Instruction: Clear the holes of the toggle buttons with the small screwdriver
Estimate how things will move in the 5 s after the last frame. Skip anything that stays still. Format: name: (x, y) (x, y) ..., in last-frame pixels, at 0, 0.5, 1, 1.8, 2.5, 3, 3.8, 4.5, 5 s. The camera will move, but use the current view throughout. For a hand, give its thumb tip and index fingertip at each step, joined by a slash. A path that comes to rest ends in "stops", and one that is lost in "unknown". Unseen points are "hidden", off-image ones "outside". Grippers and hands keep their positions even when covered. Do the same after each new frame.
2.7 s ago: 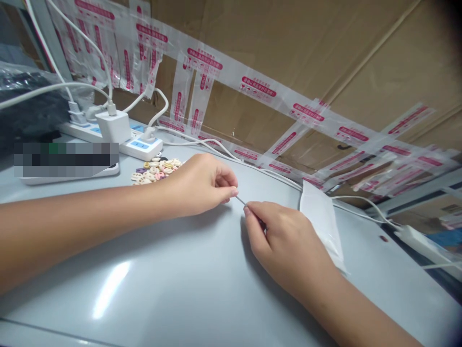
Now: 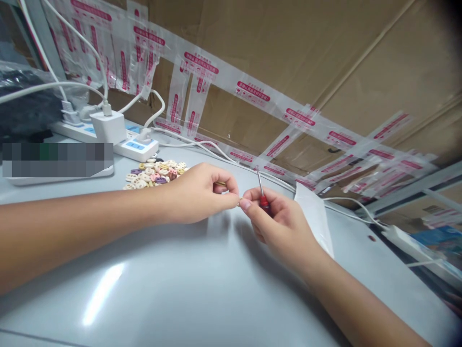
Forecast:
small red-handled screwdriver: (263, 197) (264, 198) (267, 198) (274, 197) (266, 196) (269, 192) (264, 195) stops
yellowish toggle button: (240, 201) (243, 197) (245, 200) (244, 197) (247, 207) (250, 200) (241, 198) stops
left hand: (239, 202)/(233, 205) (239, 200)/(235, 203) (241, 201)/(236, 205) (241, 199)/(236, 204) (238, 202)/(245, 210) (235, 203)/(237, 208) (238, 199)/(232, 203) (238, 200)/(232, 203) (240, 202)/(233, 206)
right hand: (238, 199)/(243, 210) (239, 199)/(244, 209) (240, 201)/(247, 209) (245, 196)/(252, 206) (245, 204)/(250, 210) (250, 200)/(256, 204) (239, 197)/(246, 207) stops

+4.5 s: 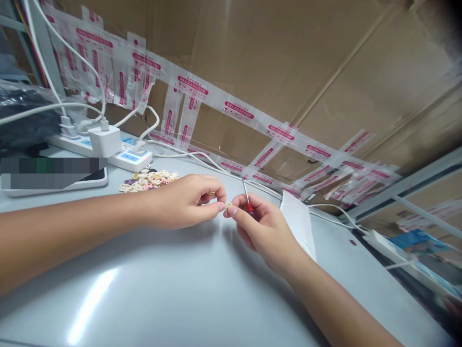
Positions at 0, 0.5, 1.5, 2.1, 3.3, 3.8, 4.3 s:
short thin white cord: hidden hidden hidden hidden (212, 191) (222, 196) (221, 205)
left hand: (223, 209)/(219, 212) (226, 210)/(221, 214) (230, 205)/(225, 212) (228, 197)/(222, 207) (221, 199)/(225, 184) (229, 197)/(227, 199) (229, 203)/(229, 203)

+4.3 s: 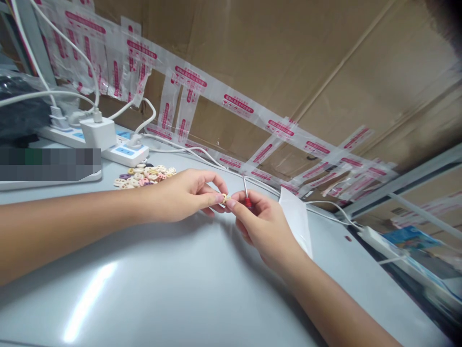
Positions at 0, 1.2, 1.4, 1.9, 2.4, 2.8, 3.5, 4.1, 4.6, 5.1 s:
small red-handled screwdriver: (248, 200) (239, 208) (240, 208) (244, 203) (238, 207) stops
yellowish toggle button: (224, 198) (221, 221) (222, 222) (225, 211) (222, 216) stops
short thin white cord: (219, 200) (231, 240) (224, 237) (225, 223) (229, 242) stops
left hand: (227, 198)/(227, 199) (222, 234)/(229, 228) (224, 235)/(231, 227) (233, 221)/(232, 218) (221, 223)/(229, 225) (226, 221)/(226, 224) (222, 221)/(220, 227) (222, 222)/(221, 225) (224, 220)/(223, 220) (223, 220)/(224, 223)
right hand: (226, 197)/(230, 209) (224, 226)/(230, 235) (224, 229)/(230, 234) (225, 219)/(233, 223) (222, 223)/(229, 227) (222, 221)/(233, 226) (224, 226)/(230, 230) (220, 222)/(229, 227) stops

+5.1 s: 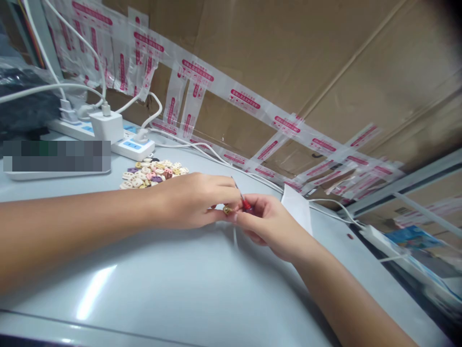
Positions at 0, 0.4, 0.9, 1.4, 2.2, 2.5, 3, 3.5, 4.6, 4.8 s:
small red-handled screwdriver: (244, 201) (244, 199) (323, 210) (294, 230) (301, 233) (306, 211) (246, 196) (249, 199) (242, 206) (241, 207)
left hand: (229, 213)/(231, 216) (227, 209)/(228, 215) (207, 196)/(215, 199) (209, 196)/(222, 196) (209, 187)/(216, 184) (192, 179)/(201, 180) (193, 201)/(194, 205) (204, 205)/(216, 217) (226, 198)/(228, 191) (227, 200)/(227, 192)
right hand: (226, 215)/(235, 219) (224, 213)/(233, 216) (296, 214)/(313, 224) (287, 234)/(285, 236) (291, 234)/(286, 228) (292, 211)/(293, 220) (242, 200)/(244, 210) (242, 200)/(242, 209) (241, 210)/(234, 219) (239, 211)/(231, 219)

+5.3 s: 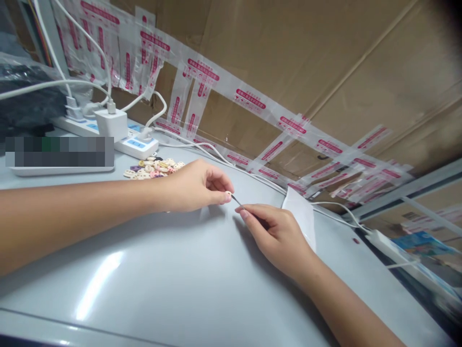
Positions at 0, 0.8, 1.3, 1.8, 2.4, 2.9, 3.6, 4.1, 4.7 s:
small red-handled screwdriver: (242, 206) (240, 211) (239, 216) (243, 209) (243, 209) (243, 210) (264, 205) (270, 202) (264, 204)
cream-white toggle button: (228, 195) hidden hidden (228, 190) (231, 193) (233, 196) (240, 205) (249, 202) (246, 205)
left hand: (233, 201)/(232, 198) (224, 201)/(225, 210) (216, 209)/(217, 221) (228, 195)/(229, 190) (234, 199)/(235, 194) (235, 199)/(234, 200) (240, 212)/(245, 210) (238, 197)/(237, 197) (225, 206)/(233, 208)
right hand: (243, 212)/(235, 221) (245, 222)/(250, 238) (243, 226)/(249, 242) (246, 218)/(255, 237) (245, 217)/(249, 234) (249, 223)/(251, 237) (238, 211)/(242, 217) (246, 200)/(250, 209) (243, 204)/(246, 213)

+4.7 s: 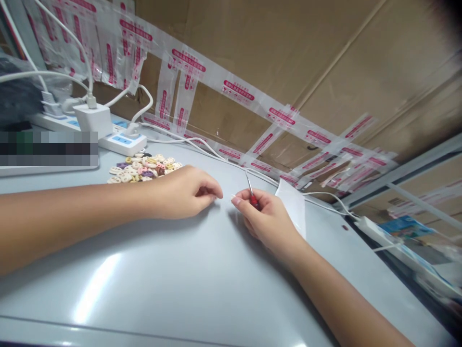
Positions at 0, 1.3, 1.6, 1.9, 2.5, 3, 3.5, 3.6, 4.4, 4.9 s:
small red-handled screwdriver: (252, 196) (248, 199) (250, 198) (246, 202) (243, 205) (244, 204) (243, 205) (243, 204) (250, 199) (246, 200)
cream-white toggle button: (235, 198) hidden hidden (226, 206) (222, 209) (223, 207) (222, 210) (222, 210) (228, 200) (224, 203)
left hand: (214, 200)/(223, 202) (193, 218)/(188, 220) (199, 206)/(196, 210) (208, 206)/(208, 209) (215, 209)/(215, 207) (215, 208)/(215, 206) (216, 210)/(215, 207) (218, 210)/(215, 206) (217, 202)/(217, 200) (218, 202)/(214, 209)
right hand: (231, 197)/(236, 206) (229, 203)/(234, 212) (229, 201)/(234, 211) (225, 206)/(230, 216) (221, 210)/(227, 221) (221, 209)/(226, 219) (220, 209)/(225, 220) (220, 209)/(225, 220) (227, 199)/(231, 208) (223, 202)/(226, 210)

